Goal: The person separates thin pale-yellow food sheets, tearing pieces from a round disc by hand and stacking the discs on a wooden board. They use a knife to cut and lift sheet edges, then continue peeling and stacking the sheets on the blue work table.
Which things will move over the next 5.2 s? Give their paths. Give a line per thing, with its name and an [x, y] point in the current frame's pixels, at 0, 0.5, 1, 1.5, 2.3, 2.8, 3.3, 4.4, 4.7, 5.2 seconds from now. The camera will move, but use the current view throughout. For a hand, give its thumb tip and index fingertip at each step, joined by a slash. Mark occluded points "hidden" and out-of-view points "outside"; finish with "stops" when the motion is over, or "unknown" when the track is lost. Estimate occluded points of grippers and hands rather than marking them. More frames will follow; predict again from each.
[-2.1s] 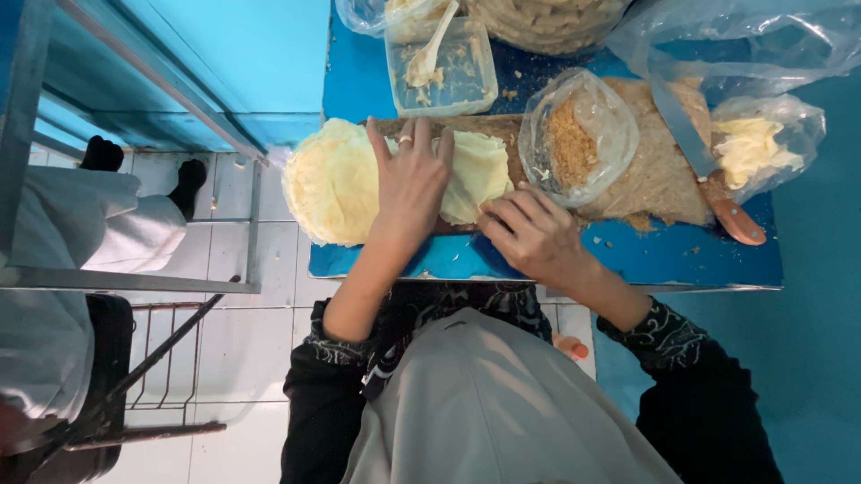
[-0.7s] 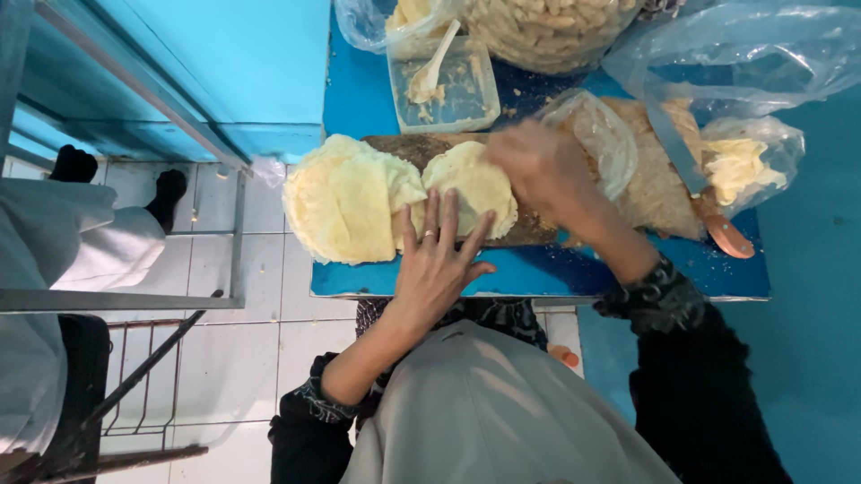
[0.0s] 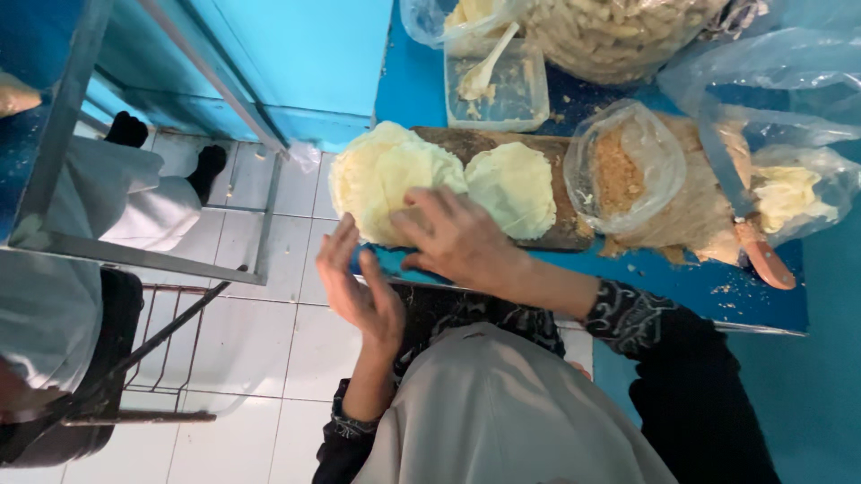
thin pale-yellow round sheet: [401, 191] [485, 159] [511, 202] [505, 211] [537, 164] [513, 185] [521, 172] stops
thin pale-yellow round sheet: hidden hidden [414, 180] [414, 180] [414, 180] [414, 180] [414, 180] [453, 212] [491, 225] [493, 215]
left hand: [375, 249]/[365, 234] [396, 222]/[374, 198] [483, 212]/[487, 201] [456, 200]/[467, 188] [481, 139]/[493, 129] [465, 226]/[477, 202] [489, 266]/[498, 216] [437, 220]/[430, 193] [466, 214]/[458, 209] [478, 196]/[472, 195]
right hand: [413, 254]/[411, 221] [541, 134]/[516, 122] [505, 218]/[509, 202] [532, 185]/[549, 132] [548, 130]/[542, 119] [528, 223]/[522, 214] [544, 219]/[533, 209] [488, 211]/[469, 190] [487, 254]/[490, 191] [495, 209]/[501, 185]

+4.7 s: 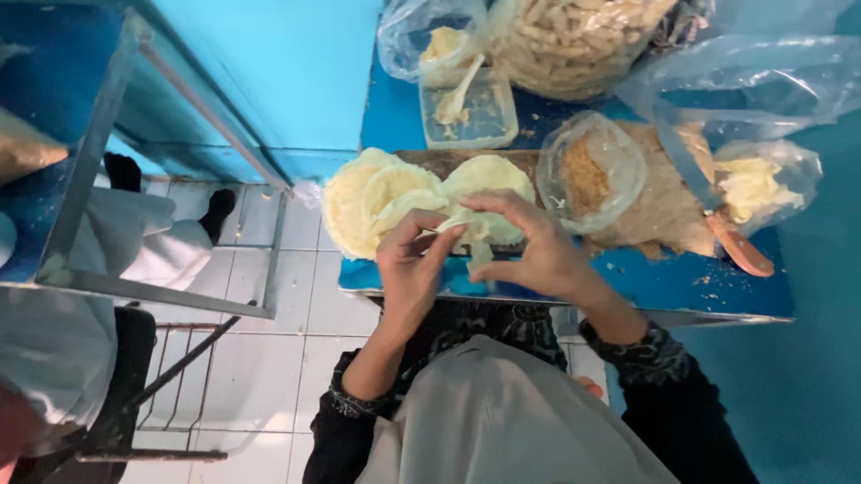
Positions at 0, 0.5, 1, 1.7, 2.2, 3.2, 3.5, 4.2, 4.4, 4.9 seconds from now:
thin pale-yellow round sheet: [468, 231] [475, 225] [506, 206] [481, 200] [493, 194] stops
torn pale-yellow sheet scrap: hidden hidden hidden hidden [481, 275] [748, 225] hidden hidden hidden hidden
thin pale-yellow round sheet: hidden hidden hidden [396, 203] [396, 203] [396, 203] [396, 203] [388, 207] [417, 173] [425, 198]
left hand: [454, 229]/[446, 225] [465, 212]/[460, 212] [481, 215]/[463, 177] [462, 224]/[454, 213] [475, 228]/[477, 199] [453, 226]/[463, 199] [398, 242]/[402, 218] [384, 248]/[354, 218] [406, 247]/[365, 204] [448, 239]/[440, 215]
right hand: [477, 266]/[473, 206] [484, 225]/[487, 202] [526, 187]/[530, 151] [471, 168]/[468, 140] [485, 261]/[498, 254] [800, 236]/[791, 215] [818, 201]/[820, 169] [412, 228]/[402, 207] [433, 172]/[434, 157] [448, 220]/[453, 196]

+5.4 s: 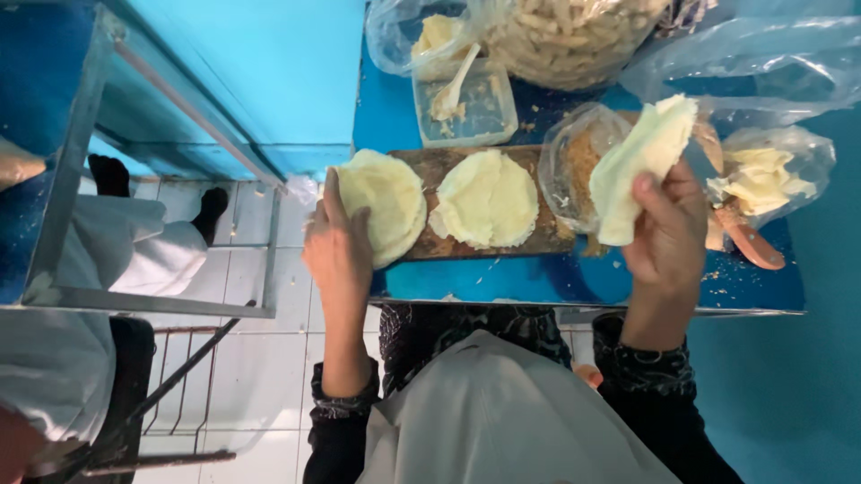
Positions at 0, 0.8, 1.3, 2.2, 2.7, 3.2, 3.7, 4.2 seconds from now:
thin pale-yellow round sheet: [640, 164] [451, 240] [475, 248] [487, 250] [480, 254] [483, 261] [487, 268] [494, 272]
left hand: [363, 212]/[329, 176] [427, 250]/[466, 231] [442, 257]/[463, 206] [479, 274]/[466, 258] [461, 270]/[465, 267] [470, 273]/[467, 270] [466, 269]/[471, 270] [482, 277]/[468, 279]
right hand: [643, 174]/[647, 136] [484, 260]/[481, 238] [479, 263]/[479, 249] [496, 257]/[497, 243] [477, 280]/[493, 261] [483, 274]/[494, 267] [501, 264]/[506, 261] [498, 291]/[506, 262]

